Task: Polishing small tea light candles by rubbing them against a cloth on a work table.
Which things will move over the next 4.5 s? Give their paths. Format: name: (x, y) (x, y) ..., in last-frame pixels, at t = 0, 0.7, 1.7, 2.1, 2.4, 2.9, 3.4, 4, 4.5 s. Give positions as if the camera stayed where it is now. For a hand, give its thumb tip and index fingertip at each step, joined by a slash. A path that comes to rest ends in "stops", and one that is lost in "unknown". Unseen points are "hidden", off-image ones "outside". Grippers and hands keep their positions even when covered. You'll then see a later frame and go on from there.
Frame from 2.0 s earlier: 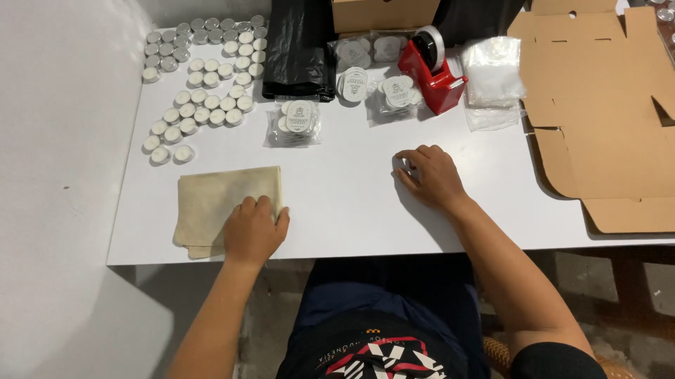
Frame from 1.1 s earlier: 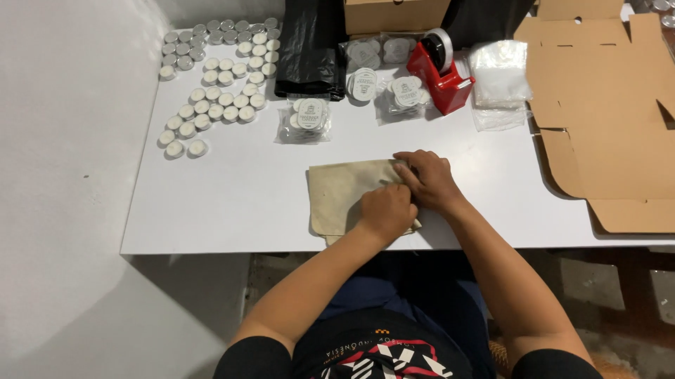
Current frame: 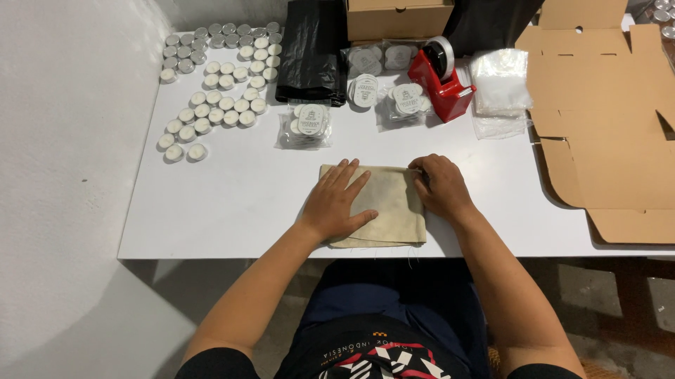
bunch of white tea light candles: (209, 117) (209, 117) (210, 115) (212, 113) (212, 115) (212, 120) (223, 147) (266, 192) (280, 197)
left hand: (379, 213)/(368, 174) (377, 215)/(368, 176) (237, 122)/(190, 103) (237, 106)/(209, 92) (236, 106)/(208, 94) (244, 116)/(219, 97) (252, 148)/(241, 123) (298, 197)/(286, 168) (291, 198)/(289, 171)
right hand: (416, 177)/(412, 166) (419, 171)/(412, 165) (418, 175)/(412, 168) (418, 176)/(411, 168) (418, 175)/(411, 167) (417, 176)/(411, 167) (417, 174)/(411, 166) (417, 174)/(412, 165) (418, 166)/(418, 151)

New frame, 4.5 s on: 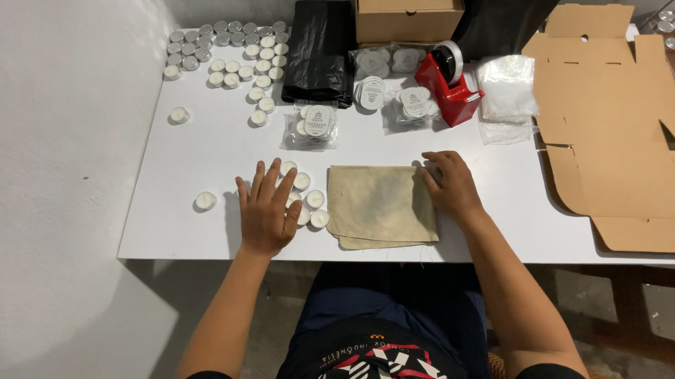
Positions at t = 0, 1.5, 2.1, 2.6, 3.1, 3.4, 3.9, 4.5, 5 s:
tea light candle in metal cup: hidden (399, 203) (388, 216) (408, 185) (400, 193) (415, 176) (387, 212) (414, 174) (387, 211)
left hand: (298, 200)/(296, 173) (384, 232)/(380, 199) (384, 234)/(377, 195) stops
right hand: (424, 170)/(425, 155) (396, 212)/(393, 195) (384, 225)/(382, 210) (406, 195)/(407, 178) (398, 203)/(397, 185) (412, 185)/(412, 169) (383, 221)/(380, 204) (411, 183)/(412, 167) (385, 222)/(381, 202)

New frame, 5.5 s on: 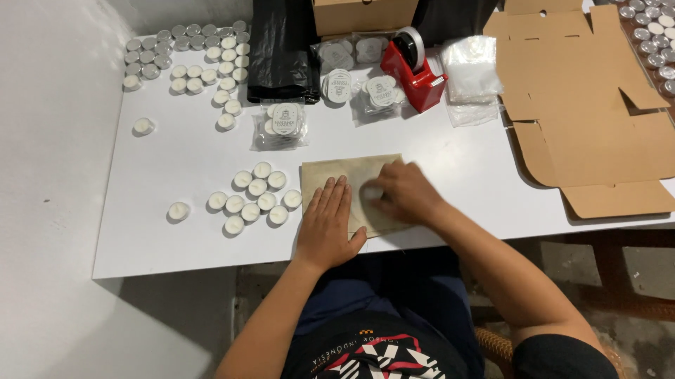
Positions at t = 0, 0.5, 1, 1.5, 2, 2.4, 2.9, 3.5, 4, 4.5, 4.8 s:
tea light candle in metal cup: (373, 193) (390, 169) (364, 214) (376, 181) (375, 187) (371, 183) (372, 177) (373, 175) (372, 175) (371, 178) (372, 187)
right hand: (371, 204)/(367, 186) (388, 177)/(385, 163) (362, 225)/(356, 208) (373, 192)/(368, 171) (368, 193)/(370, 181) (369, 191)/(370, 173) (368, 188)/(366, 168) (371, 182)/(370, 164) (368, 185)/(369, 165) (371, 180)/(368, 173) (366, 195)/(368, 182)

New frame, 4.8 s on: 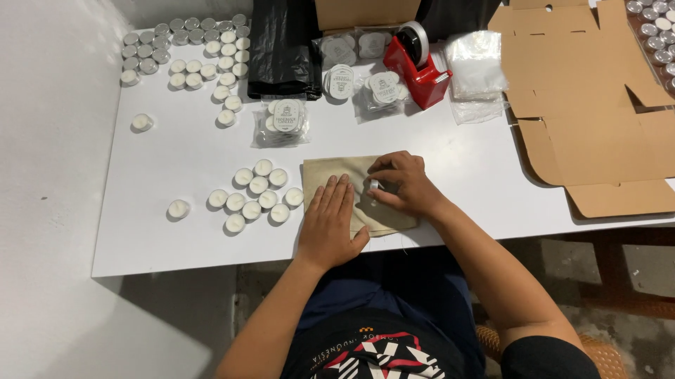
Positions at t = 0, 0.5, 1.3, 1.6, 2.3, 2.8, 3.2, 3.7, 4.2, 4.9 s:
right hand: (368, 193)/(370, 180) (368, 195)/(371, 181) (374, 183)/(370, 175) (369, 196)/(371, 180) (371, 196)/(374, 182) (372, 197)/(375, 181) (376, 180)/(377, 166) (380, 179)/(376, 171) (380, 181)/(377, 169) (378, 184)/(374, 177)

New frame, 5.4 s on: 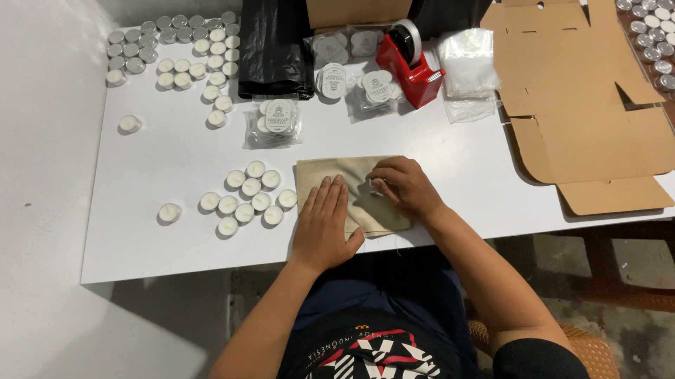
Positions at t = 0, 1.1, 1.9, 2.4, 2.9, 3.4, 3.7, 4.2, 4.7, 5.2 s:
right hand: (374, 181)/(368, 176) (370, 188)/(366, 181) (367, 197)/(366, 179) (367, 200)/(366, 183) (368, 196)/(369, 180) stops

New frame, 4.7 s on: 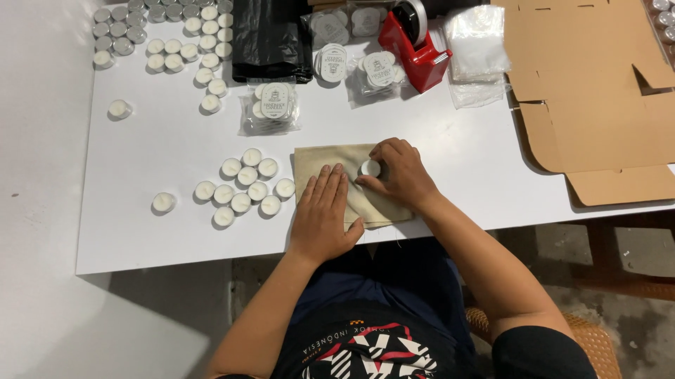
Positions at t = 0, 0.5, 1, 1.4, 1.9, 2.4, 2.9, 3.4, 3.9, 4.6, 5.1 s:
tea light candle in metal cup: (370, 168) (372, 167) (371, 169) (377, 160) (380, 158) (397, 141) (383, 150) (380, 154) (384, 153) (392, 151) (362, 190)
right hand: (360, 177)/(372, 159) (363, 181)/(368, 150) (365, 178)/(366, 161) (374, 170)/(372, 152) (379, 169)/(377, 152) (393, 149)/(396, 135) (381, 159)/(380, 145) (375, 162)/(375, 148) (381, 163)/(381, 147) (390, 159)/(389, 143) (360, 203)/(357, 185)

